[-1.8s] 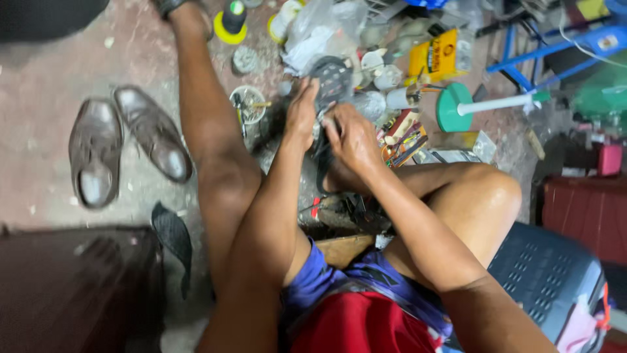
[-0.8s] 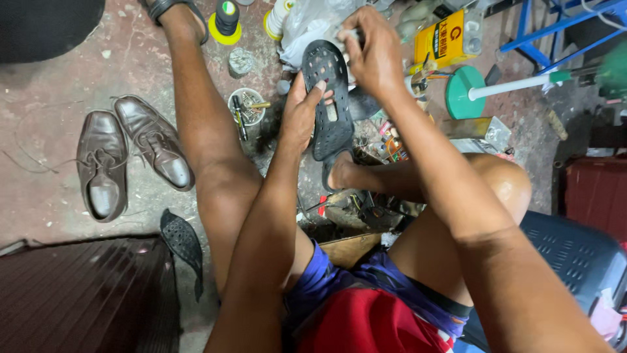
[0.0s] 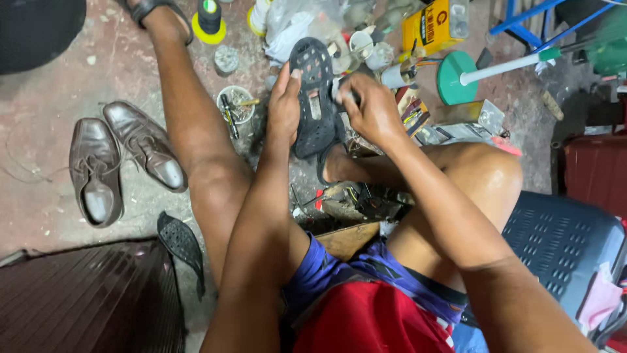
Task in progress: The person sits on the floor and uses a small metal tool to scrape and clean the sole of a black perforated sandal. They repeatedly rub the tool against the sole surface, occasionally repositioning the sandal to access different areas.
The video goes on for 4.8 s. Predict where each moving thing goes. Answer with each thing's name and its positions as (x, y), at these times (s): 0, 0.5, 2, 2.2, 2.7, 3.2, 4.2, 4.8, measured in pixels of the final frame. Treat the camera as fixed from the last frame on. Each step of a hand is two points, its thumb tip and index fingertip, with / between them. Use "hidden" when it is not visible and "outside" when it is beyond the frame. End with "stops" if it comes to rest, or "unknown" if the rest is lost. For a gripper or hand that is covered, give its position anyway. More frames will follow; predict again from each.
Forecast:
black perforated sandal piece: (313, 96) (318, 105) (316, 111) (314, 95) (317, 90) (328, 95) (347, 108) (351, 106)
dark metal scissors: hidden hidden hidden hidden hidden hidden (387, 83) (408, 96)
small grayish scrap of sandpaper: (340, 90) (333, 44) hidden hidden hidden hidden hidden hidden
left hand: (297, 73)/(296, 58) (305, 76)/(303, 67) (310, 89)/(308, 97) (309, 78)/(310, 84) (314, 66)/(305, 83) (323, 71)/(320, 69) (346, 74)/(343, 75) (358, 78)/(350, 79)
right hand: (350, 100)/(351, 96) (328, 44)/(331, 40) (363, 196)/(364, 194) (355, 202)/(354, 192) (353, 187)/(359, 185) (368, 188)/(371, 181) (369, 89)/(386, 80) (375, 96)/(390, 89)

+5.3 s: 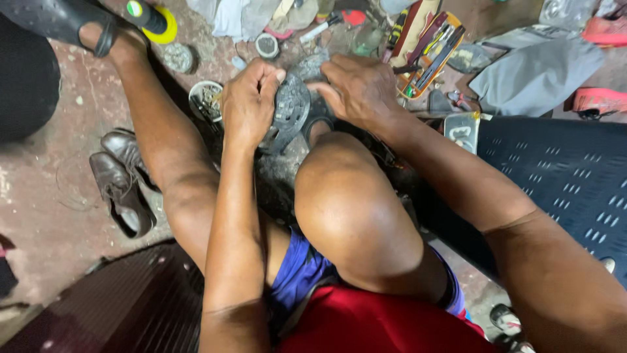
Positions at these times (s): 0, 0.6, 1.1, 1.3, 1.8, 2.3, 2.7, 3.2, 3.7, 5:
dark metal scissors: (362, 75) (355, 79) (355, 88) (357, 87) (347, 77) (360, 90) (354, 74) (354, 89) (361, 89) (351, 82)
left hand: (281, 73)/(276, 77) (278, 72)/(275, 78) (283, 66)/(274, 76) (281, 67)/(273, 77) (281, 62)/(272, 73) (284, 67)/(276, 78) (281, 68)/(273, 81) (280, 60)/(270, 76) (279, 67)/(270, 81) (289, 74)/(276, 83)
right hand: (313, 93)/(334, 83) (309, 100)/(330, 93) (311, 96)/(329, 86) (311, 90)/(325, 82) (304, 91)/(315, 76) (307, 93)/(322, 82) (309, 85)/(318, 69) (305, 93)/(322, 83) (313, 103)/(318, 88) (322, 103)/(316, 86)

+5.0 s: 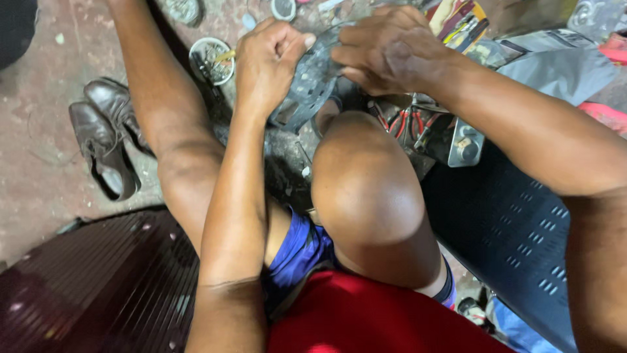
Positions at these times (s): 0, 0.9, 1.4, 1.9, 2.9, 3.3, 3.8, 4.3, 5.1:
black perforated sandal piece: (309, 86) (297, 74) (334, 65) (323, 63) stops
dark metal scissors: (377, 61) (395, 27) (438, 32) (391, 36) (387, 70) (386, 55) (391, 56) (388, 57) (389, 51)
left hand: (310, 45)/(294, 54) (282, 29)/(276, 46) (309, 40)/(311, 42) (302, 38)/(295, 45) (305, 36)/(292, 51) (304, 37)/(293, 47) (303, 34)/(287, 46) stops
right hand: (342, 81)/(339, 61) (363, 35)/(378, 23) (403, 21)/(419, 32) (334, 54)/(349, 32) (335, 64)/(351, 49) (339, 53)/(360, 40) (337, 56)/(355, 39) (331, 55)/(351, 42) (330, 56)/(341, 38)

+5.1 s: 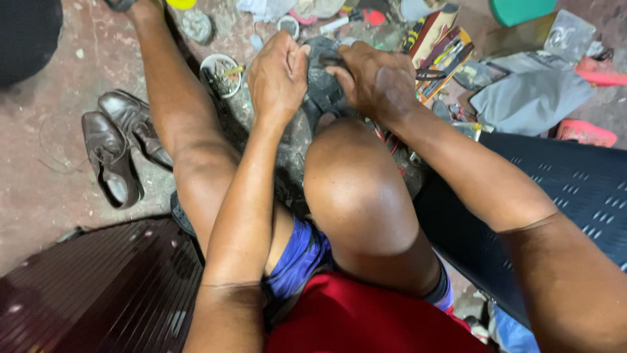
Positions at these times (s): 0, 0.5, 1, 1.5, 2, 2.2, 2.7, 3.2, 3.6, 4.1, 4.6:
dark metal scissors: (382, 67) (384, 63) (385, 65) (373, 64) (384, 63) (384, 69) (388, 61) (381, 64) (381, 66) (387, 70) (387, 55)
left hand: (303, 50)/(289, 59) (304, 50)/(288, 60) (302, 51)/(287, 61) (303, 50)/(287, 60) (300, 57)/(287, 64) (297, 53)/(284, 63) (299, 57)/(284, 67) (299, 56)/(285, 64) (300, 58)/(285, 66) (302, 54)/(287, 62) (302, 56)/(299, 48)
right hand: (329, 71)/(338, 55) (329, 68)/(339, 51) (331, 69)/(339, 49) (328, 69)/(336, 52) (333, 68)/(345, 54) (330, 70)/(340, 54) (329, 62)/(339, 43) (329, 65)/(339, 45) (325, 70)/(339, 49) (330, 71)/(342, 58) (339, 56)/(354, 39)

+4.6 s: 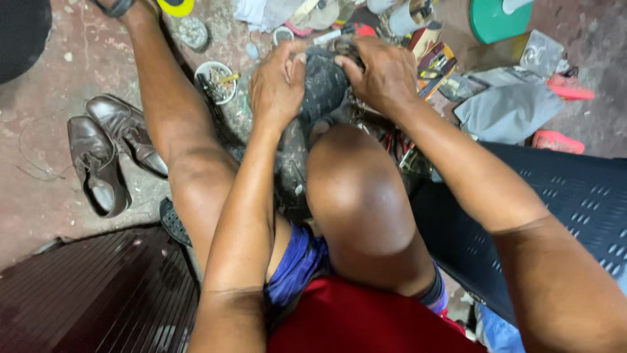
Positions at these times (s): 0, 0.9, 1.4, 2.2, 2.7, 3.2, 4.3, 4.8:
black perforated sandal piece: (321, 84) (314, 85) (312, 82) (313, 93) (309, 82) (319, 75) (318, 71) (319, 81)
dark metal scissors: (382, 61) (381, 71) (374, 61) (372, 77) (372, 51) (376, 62) (383, 76) (380, 84)
left hand: (300, 59)/(297, 52) (294, 56)/(293, 57) (294, 56)/(292, 59) (294, 56)/(295, 57) (286, 53)/(284, 60) (305, 56)/(305, 57) (299, 46)/(291, 54) (298, 50)/(292, 55)
right hand: (336, 60)/(350, 44) (328, 72)/(339, 60) (325, 73)/(340, 63) (327, 71)/(345, 66) (343, 48)/(361, 51) (346, 75)/(350, 53) (340, 66)/(354, 54) (335, 71)/(345, 66)

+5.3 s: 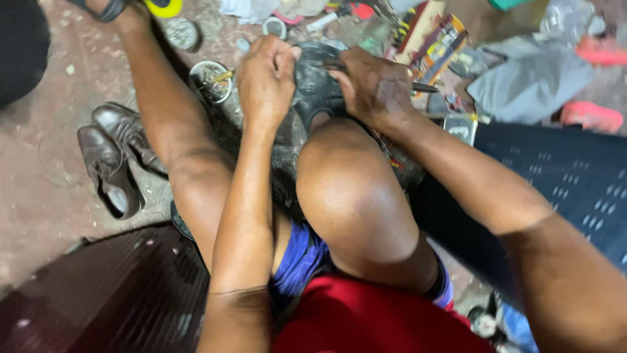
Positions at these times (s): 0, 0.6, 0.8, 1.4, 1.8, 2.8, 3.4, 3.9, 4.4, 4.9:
dark metal scissors: (380, 77) (381, 74) (382, 39) (367, 44) (370, 55) (367, 46) (347, 49) (354, 54) (344, 55) (347, 50)
left hand: (292, 54)/(284, 61) (293, 49)/(285, 53) (293, 49)/(290, 49) (294, 51)/(290, 49) (291, 53)/(291, 49) (295, 47)/(291, 44) (297, 45)/(295, 44) (300, 52)/(297, 50) (300, 51)/(299, 48) (303, 51)/(302, 46)
right hand: (333, 73)/(342, 59) (329, 67)/(339, 49) (329, 62)/(338, 43) (331, 67)/(338, 52) (332, 72)/(337, 54) (337, 64)/(342, 44) (330, 73)/(332, 55) stops

